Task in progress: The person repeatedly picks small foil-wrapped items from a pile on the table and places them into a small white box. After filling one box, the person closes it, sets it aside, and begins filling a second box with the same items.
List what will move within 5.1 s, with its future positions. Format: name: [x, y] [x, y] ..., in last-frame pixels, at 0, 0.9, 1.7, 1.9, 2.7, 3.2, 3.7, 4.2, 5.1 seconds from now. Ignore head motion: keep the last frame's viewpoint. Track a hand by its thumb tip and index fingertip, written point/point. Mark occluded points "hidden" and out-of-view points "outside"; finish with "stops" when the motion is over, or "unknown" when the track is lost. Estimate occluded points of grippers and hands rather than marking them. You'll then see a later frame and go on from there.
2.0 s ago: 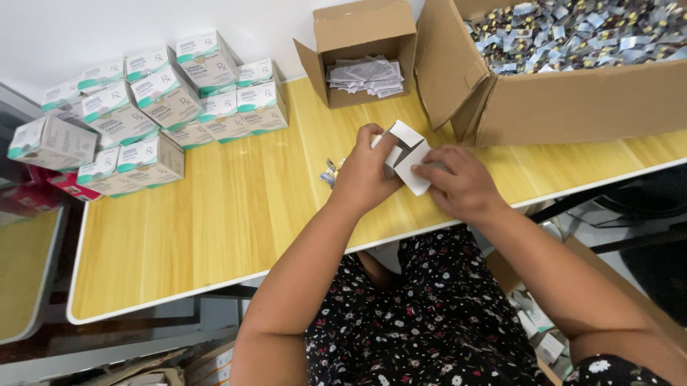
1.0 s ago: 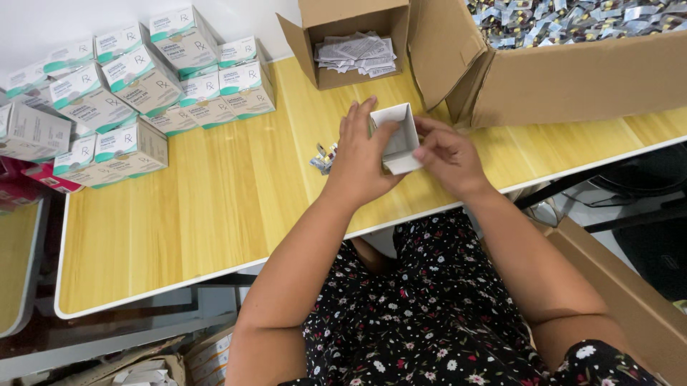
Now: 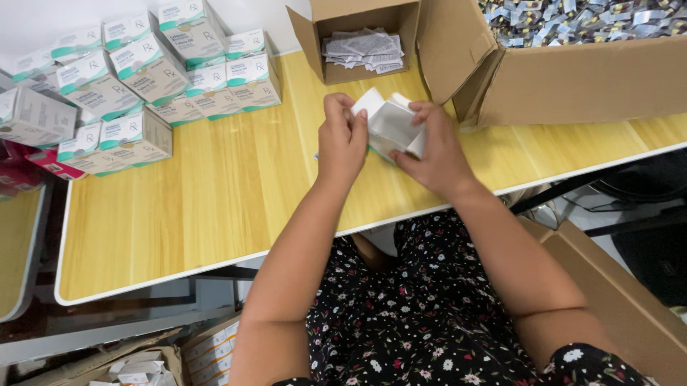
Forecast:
small white and teal box with open flaps: [391, 127] [376, 95] [351, 92] [348, 85] [344, 91] [343, 93] [344, 99] [347, 83] [344, 83]
folded paper leaflet: hidden hidden hidden hidden [358, 11] [327, 80] [333, 92] [340, 91] [351, 90]
left hand: [364, 111]/[353, 104] [312, 102]/[314, 88] [339, 112]/[323, 94] [331, 109]/[317, 98] [338, 113]/[325, 102] [340, 113]/[324, 102] [338, 114]/[324, 104] [341, 113]/[330, 100] [361, 108]/[322, 68]
right hand: [393, 154]/[416, 118] [380, 126]/[405, 54] [374, 23]/[371, 19] [372, 25]/[362, 16] [359, 1]/[361, 9] [335, 81]/[336, 78] [342, 76]/[344, 77] [354, 94]/[363, 94] [523, 9]/outside

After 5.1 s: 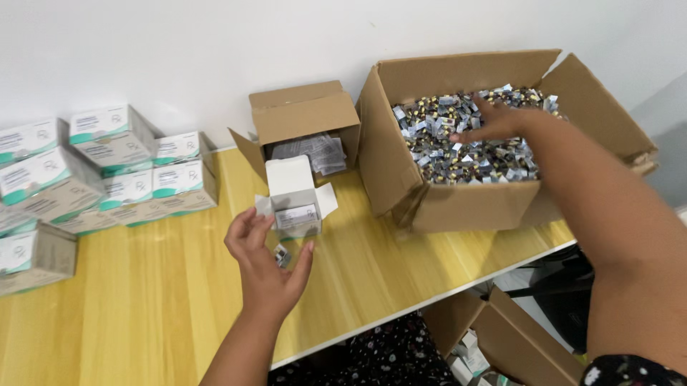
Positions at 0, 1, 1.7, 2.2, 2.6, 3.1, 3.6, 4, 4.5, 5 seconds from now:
handful of foil-wrapped capsules: hidden hidden hidden [466, 145] [367, 160] [183, 309] [162, 295] [163, 305] stops
handful of foil-wrapped capsules: hidden [500, 96] [503, 107] [500, 117] [492, 114] [353, 159] [233, 228] [243, 253] [264, 251] [264, 251]
left hand: [307, 243]/[266, 216] [478, 171]/[472, 163] [463, 162]/[461, 150] [478, 127]/[470, 125] [358, 101]/[356, 104] [219, 226]/[212, 218] [215, 245]/[201, 235] [229, 253]/[219, 234] [237, 247]/[237, 231] [226, 251]/[221, 232]
right hand: [450, 145]/[468, 98] [487, 123]/[481, 104] [497, 136]/[490, 115] [493, 142]/[492, 121] [489, 137]/[486, 118] [315, 180]/[300, 157] [235, 254]/[219, 243] [237, 260]/[222, 248] [237, 310]/[234, 300] outside

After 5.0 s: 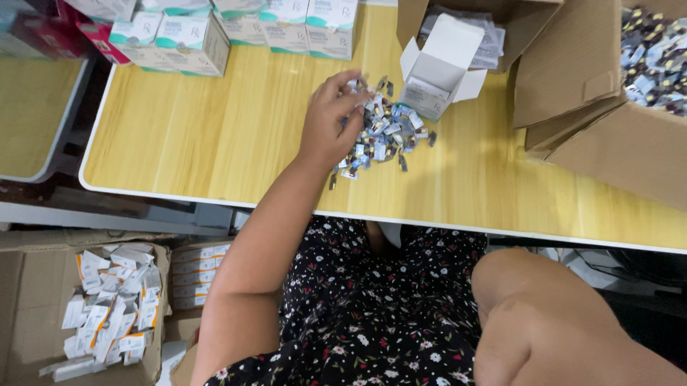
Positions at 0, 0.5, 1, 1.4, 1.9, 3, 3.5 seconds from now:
small white and teal box with open flaps: [434, 80] [434, 80] [434, 80] [458, 71] [471, 67] stops
folded paper leaflet: [427, 91] [427, 91] [442, 86] [456, 82] [459, 86] [459, 86] hidden
handful of foil-wrapped capsules: [359, 118] [365, 121] [379, 130] [382, 147] stops
handful of foil-wrapped capsules: [395, 130] [395, 130] [399, 138] [407, 151] stops
single foil-wrapped capsule: hidden hidden hidden [430, 138] [422, 114] hidden hidden
left hand: [361, 114]/[368, 91] [342, 205]/[354, 109] [378, 133]/[377, 97] [394, 106]/[397, 89] [394, 109]/[396, 97] [438, 59]/[436, 40] [376, 125]/[381, 108]
right hand: [430, 285]/[416, 252] [432, 154]/[431, 114] [412, 118]/[415, 100] [465, 103]/[465, 83] [432, 119]/[433, 110] [403, 146]/[396, 106] [442, 73]/[440, 61]

